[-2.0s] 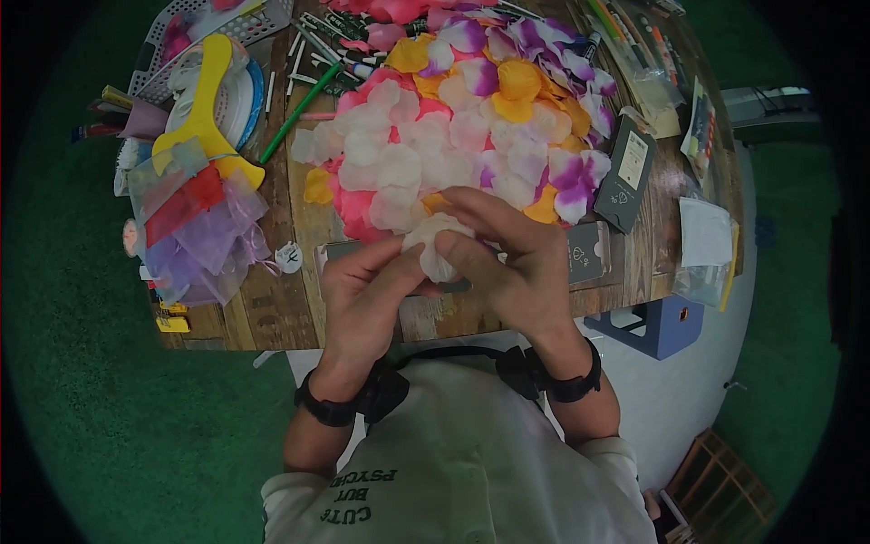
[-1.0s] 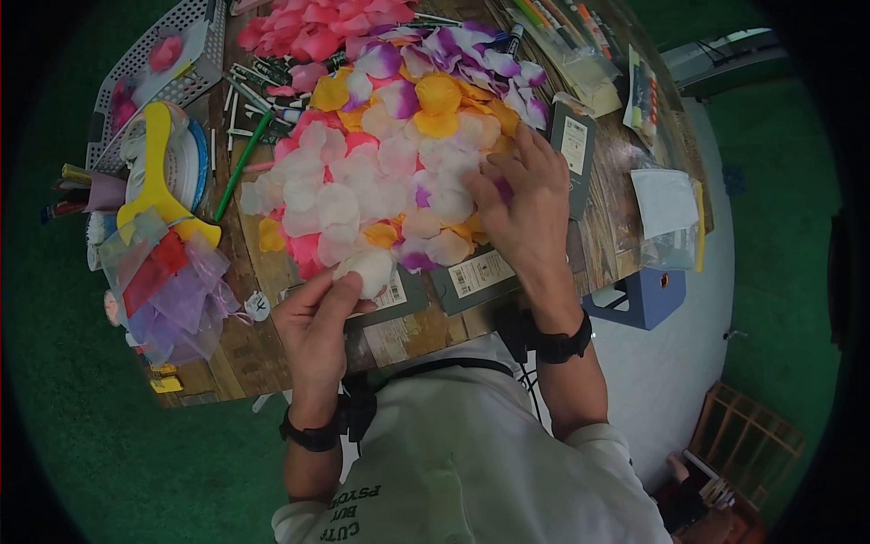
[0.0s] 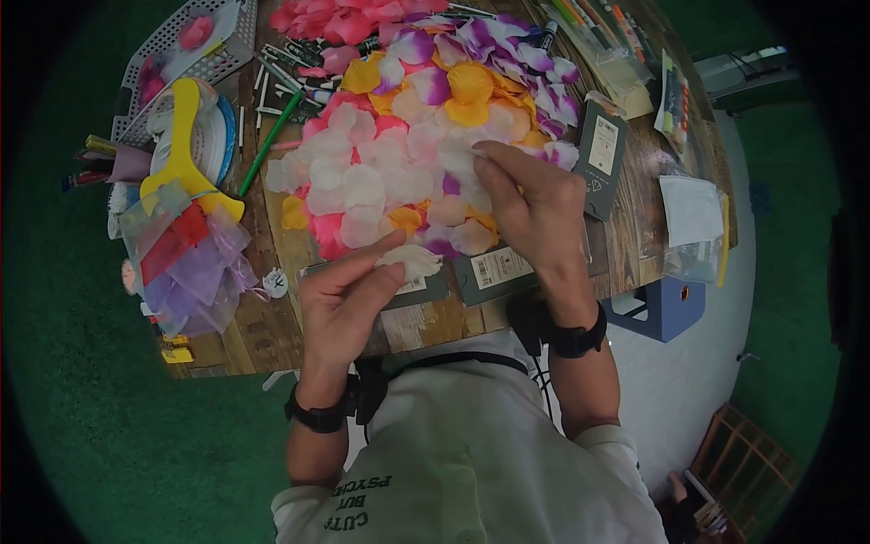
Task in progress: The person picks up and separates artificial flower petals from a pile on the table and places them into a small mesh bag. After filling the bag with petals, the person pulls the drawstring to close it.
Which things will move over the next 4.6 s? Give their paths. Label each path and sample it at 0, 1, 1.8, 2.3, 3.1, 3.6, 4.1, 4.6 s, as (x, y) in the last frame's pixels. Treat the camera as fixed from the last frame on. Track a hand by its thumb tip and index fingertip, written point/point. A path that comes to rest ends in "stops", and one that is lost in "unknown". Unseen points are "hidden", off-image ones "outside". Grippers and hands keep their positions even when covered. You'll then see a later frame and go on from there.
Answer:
stack of white petals: (411, 262) (409, 250) (403, 248) (393, 234) (422, 260) (410, 258) stops
white fabric petal: (464, 159) (396, 224) (442, 210) (444, 231) hidden hidden hidden hidden
left hand: (395, 274)/(395, 241) (396, 263)/(401, 234) (389, 259)/(397, 234) (382, 244)/(394, 227) (402, 269)/(417, 244) (394, 266)/(404, 251) (388, 267)/(400, 253) (395, 269)/(408, 251)
right hand: (492, 163)/(486, 147) (436, 225)/(436, 197) (445, 212)/(448, 173) (471, 223)/(458, 197) (432, 258)/(433, 217) (499, 214)/(505, 194) (496, 200)/(497, 178) (541, 167)/(536, 152)

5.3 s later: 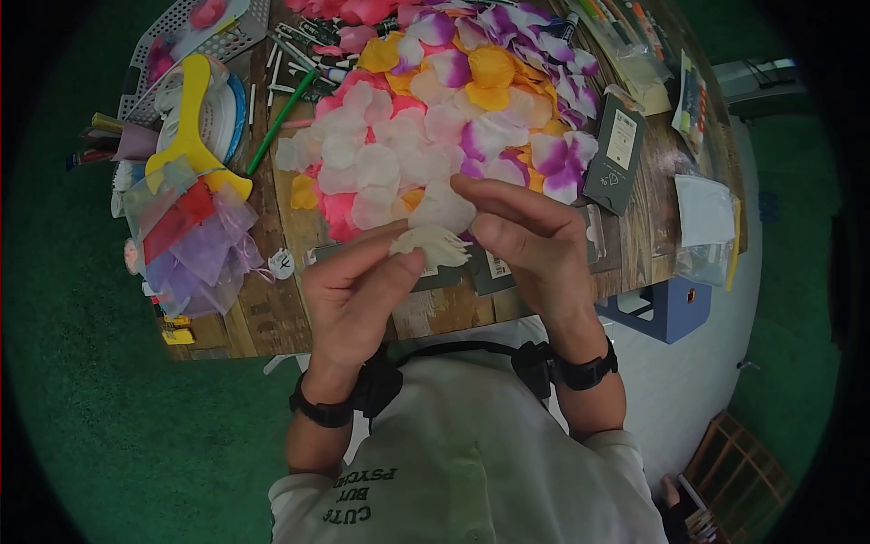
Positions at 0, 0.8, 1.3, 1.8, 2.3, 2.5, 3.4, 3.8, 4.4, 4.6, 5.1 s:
stack of white petals: (431, 246) (425, 237) (422, 249) (419, 247) (423, 250) (421, 249) (464, 235) (325, 218) (278, 234) (401, 288) (402, 266)
white fabric petal: (443, 209) (424, 221) hidden hidden hidden hidden hidden hidden hidden hidden hidden
white fabric petal: hidden hidden hidden hidden hidden hidden (477, 189) (512, 175) (463, 202) (418, 228) (414, 224)
left hand: (412, 264)/(416, 228) (404, 238)/(418, 219) (401, 262)/(422, 242) (400, 250)/(411, 236) (406, 253)/(417, 237) (405, 253)/(416, 237) (446, 239)/(454, 216) (316, 222)/(322, 206) (261, 241)/(266, 220) (375, 291)/(383, 254) (385, 274)/(390, 241)
right hand: (479, 228)/(464, 191) (454, 238)/(449, 216) (445, 248)/(444, 221) (504, 205)/(509, 183) (518, 185)/(516, 164) (524, 178)/(524, 161) (512, 180)/(474, 164) (542, 168)/(507, 153) (484, 189)/(457, 178) (441, 217)/(422, 195) (444, 228)/(430, 190)

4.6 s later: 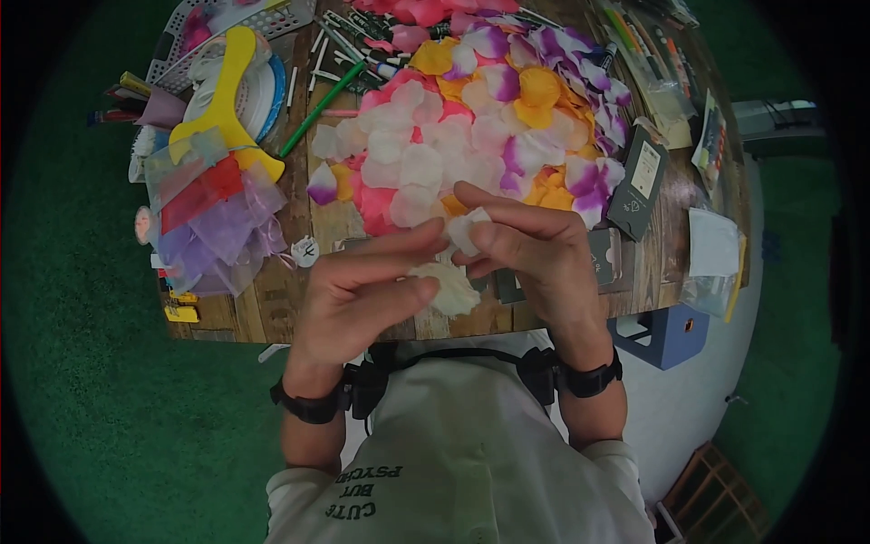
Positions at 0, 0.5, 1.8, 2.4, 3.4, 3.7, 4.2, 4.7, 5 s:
stack of white petals: (446, 287) (448, 266) (474, 268) (410, 307) (347, 257) (352, 254) (398, 266) (407, 271) (400, 275)
left hand: (419, 288)/(432, 252) (430, 272)/(438, 240) (472, 280)/(479, 257) (396, 302)/(403, 281) (326, 261)/(333, 238) (332, 258)/(339, 235) (376, 260)/(384, 240) (390, 268)/(398, 251) (384, 272)/(391, 255)
right hand: (492, 224)/(473, 200) (494, 234)/(480, 196) (490, 272)/(491, 246) (428, 306)/(424, 286) (416, 237)/(415, 218) (432, 212)/(426, 197) (435, 217)/(432, 204) (446, 237)/(435, 227) (417, 209)/(412, 198)

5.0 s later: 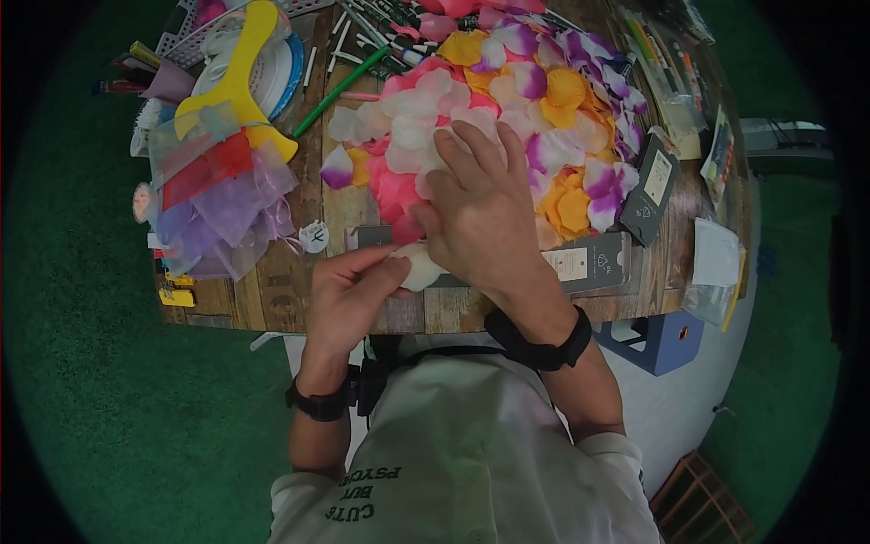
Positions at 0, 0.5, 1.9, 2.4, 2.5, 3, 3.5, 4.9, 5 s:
stack of white petals: (417, 265) (431, 250) (465, 271) (462, 259) (461, 270) (413, 261) (404, 270) (450, 266) (453, 269)
white fabric petal: hidden (460, 187) (466, 268) hidden hidden hidden hidden hidden hidden
white fabric petal: hidden hidden (460, 202) (460, 202) (460, 202) (463, 208) (467, 214) (462, 227) (471, 225)
left hand: (402, 261)/(409, 245) (409, 245)/(419, 231) (445, 266)/(457, 247) (447, 267)/(454, 245) (447, 275)/(454, 251) (400, 264)/(409, 247) (379, 264)/(400, 250) (429, 272)/(441, 245) (433, 274)/(445, 247)
right hand: (442, 199)/(439, 187) (490, 217)/(474, 186) (512, 275)/(479, 260) (493, 263)/(487, 243) (490, 274)/(483, 254) (460, 223)/(474, 207) (498, 225)/(487, 211) (485, 253)/(480, 222) (495, 241)/(489, 214)

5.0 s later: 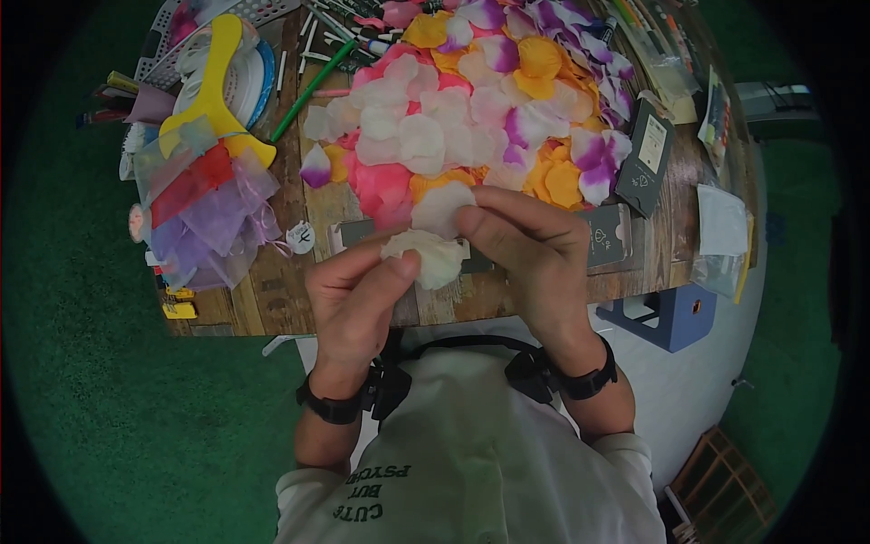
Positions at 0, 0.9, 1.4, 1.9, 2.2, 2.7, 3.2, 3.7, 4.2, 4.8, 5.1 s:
stack of white petals: (427, 257) (443, 264) (446, 254) (458, 265) (452, 267) (407, 241) (399, 235) (396, 228) (428, 243) (447, 247) (433, 245)
white fabric petal: (442, 209) (445, 258) (447, 253) hidden hidden hidden hidden hidden hidden hidden hidden
white fabric petal: (421, 139) (421, 139) (421, 139) (421, 139) (421, 139) (421, 139) (428, 141) (464, 175) (429, 243) hidden hidden
left hand: (406, 265)/(418, 235) (421, 258)/(433, 245) (422, 258)/(440, 239) (441, 266)/(457, 247) (448, 283)/(461, 255) (397, 246)/(406, 230) (385, 239)/(395, 223) (382, 232)/(392, 217) (419, 244)/(430, 226) (424, 254)/(443, 237) (417, 251)/(430, 233)
right hand: (470, 224)/(461, 195) (479, 265)/(443, 206) (484, 233)/(503, 170) (462, 254)/(462, 218) (467, 251)/(465, 225) (445, 211)/(447, 178) (461, 192)/(466, 178) (509, 192)/(503, 168) (461, 235)/(422, 172) (461, 239)/(461, 201) (458, 229)/(459, 198)

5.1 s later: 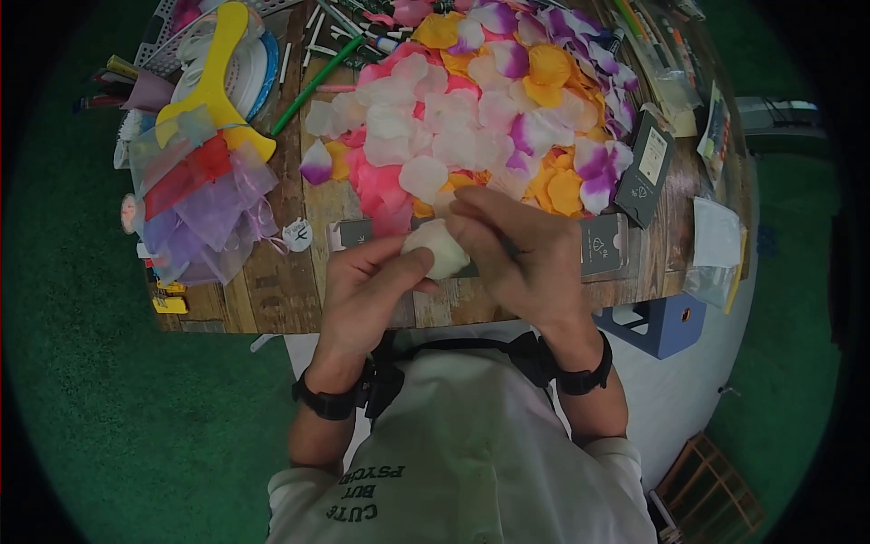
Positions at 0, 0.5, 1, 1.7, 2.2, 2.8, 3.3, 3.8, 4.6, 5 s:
stack of white petals: (436, 249) (424, 252) (410, 255) (442, 251) (446, 252) (393, 241) (397, 245) (395, 243) (399, 216) (441, 222)
white fabric petal: (423, 178) (416, 212) (408, 254) (443, 257) hidden hidden hidden hidden hidden hidden
white fabric petal: hidden hidden (390, 129) (390, 129) (390, 129) (419, 123) (447, 117) (398, 202) (466, 210) (443, 220)
right hand: (464, 233)/(466, 203) (436, 195)/(436, 182) (457, 258)/(432, 243) (448, 251)/(448, 203) (457, 246)/(460, 218) (397, 144)/(393, 119) (475, 112)/(448, 106) (427, 212)/(408, 187) (490, 213)/(484, 189) (464, 229)/(464, 190)

